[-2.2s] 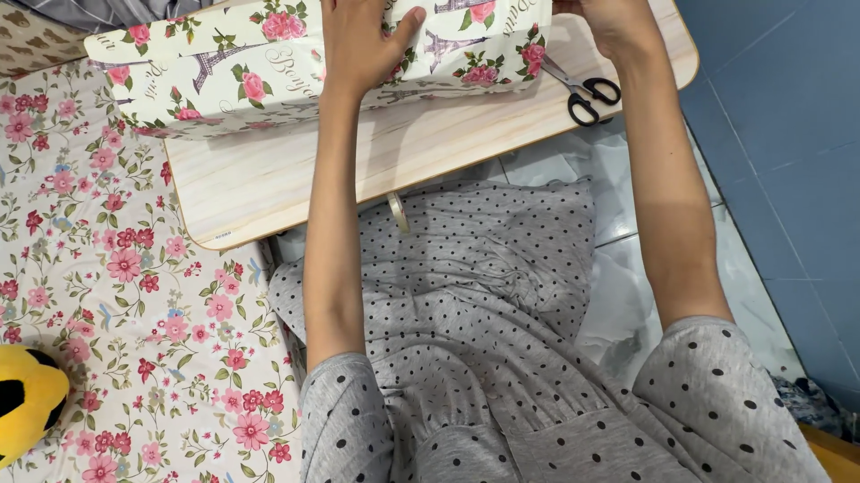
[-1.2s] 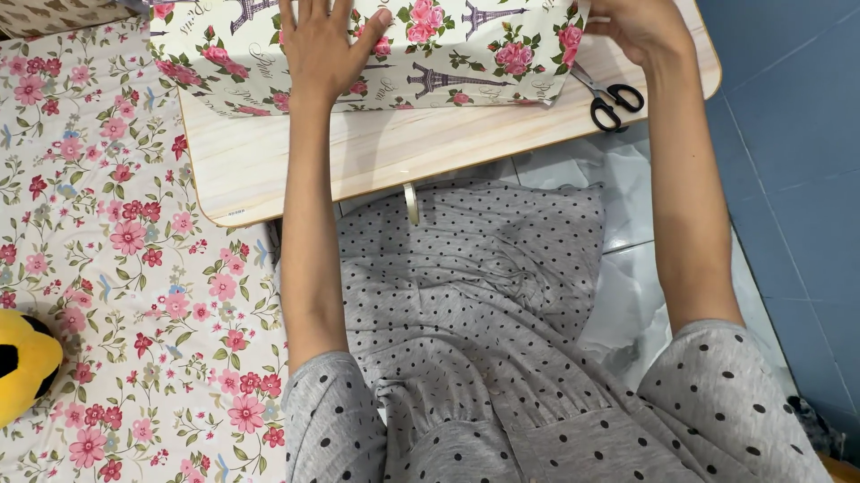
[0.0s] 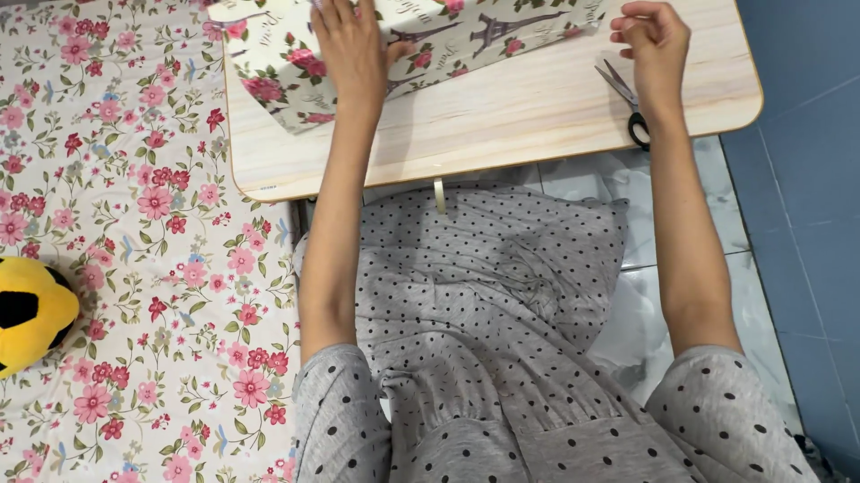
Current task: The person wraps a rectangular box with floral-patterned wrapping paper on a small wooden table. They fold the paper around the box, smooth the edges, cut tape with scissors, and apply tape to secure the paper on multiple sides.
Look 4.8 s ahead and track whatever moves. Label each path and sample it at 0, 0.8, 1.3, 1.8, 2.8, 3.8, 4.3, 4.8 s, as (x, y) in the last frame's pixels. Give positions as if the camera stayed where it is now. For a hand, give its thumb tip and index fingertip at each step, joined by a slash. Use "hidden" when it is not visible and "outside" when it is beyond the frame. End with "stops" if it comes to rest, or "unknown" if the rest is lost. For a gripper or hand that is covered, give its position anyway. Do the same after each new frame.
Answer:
box wrapped in floral Paris paper: (410, 38) (416, 60) (458, 89) (455, 88) (460, 82) (471, 61) stops
left hand: (408, 45)/outside (367, 57)/(334, 26) (409, 94)/(404, 53) (433, 113)/(407, 65) (474, 152)/(444, 100) (486, 122)/(468, 80) (488, 119)/(469, 83) (485, 123)/(481, 64)
right hand: (630, 23)/(628, 15) (462, 62)/(465, 60) (491, 64)/(494, 36) (486, 55)/(478, 25) (538, 149)/(529, 68) (484, 146)/(500, 120) (485, 145)/(508, 121) (485, 154)/(502, 127)

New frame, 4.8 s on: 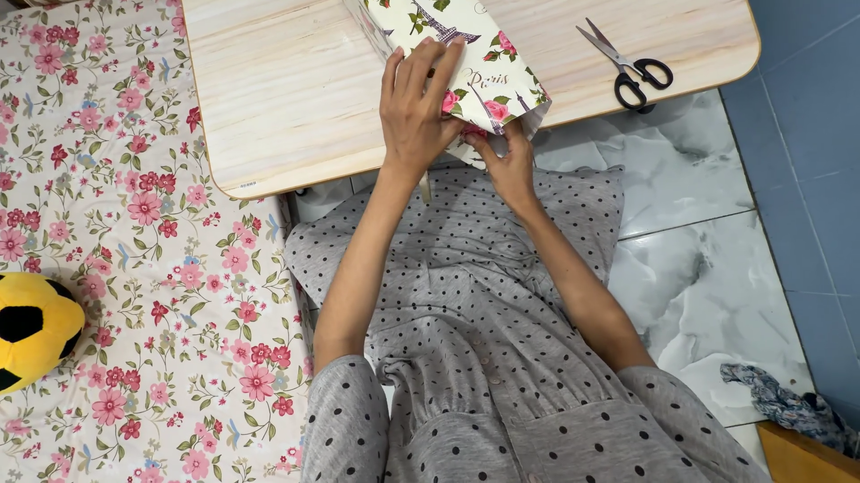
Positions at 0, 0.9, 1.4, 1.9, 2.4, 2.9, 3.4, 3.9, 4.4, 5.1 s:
left hand: (467, 107)/(456, 45) (464, 110)/(466, 56) (468, 108)/(468, 57) (465, 103)/(458, 54) (466, 104)/(462, 50) (464, 102)/(463, 48) (470, 97)/(460, 44) (474, 95)/(462, 39) (471, 91)/(464, 38) (475, 84)/(466, 33)
right hand: (470, 139)/(486, 110) (476, 126)/(497, 106) (467, 159)/(473, 144) (468, 163)/(475, 132) (463, 161)/(465, 141) (476, 163)/(465, 141) (488, 147)/(463, 136) (500, 129)/(480, 116) (499, 139)/(481, 123) (471, 156)/(463, 163)

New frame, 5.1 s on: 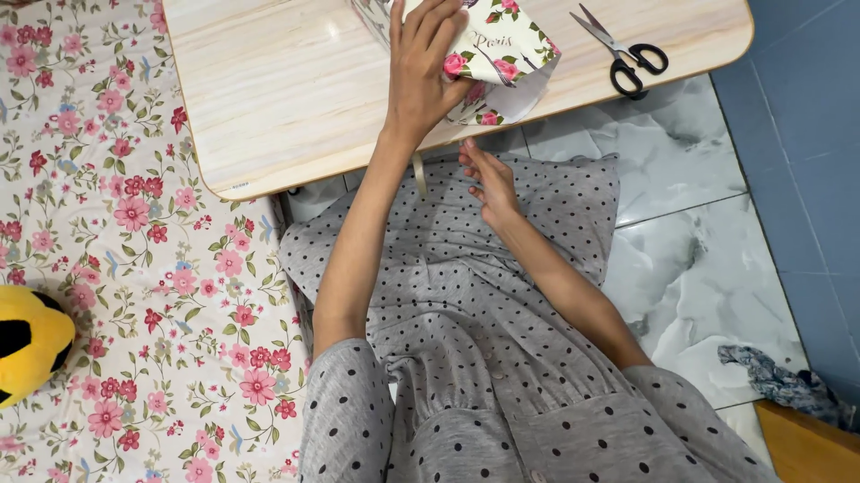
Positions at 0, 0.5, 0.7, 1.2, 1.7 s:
right hand: (470, 145)/(462, 153) (470, 146)/(468, 150) (472, 141)/(470, 146) (494, 113)/(490, 113) (497, 83)/(501, 68)

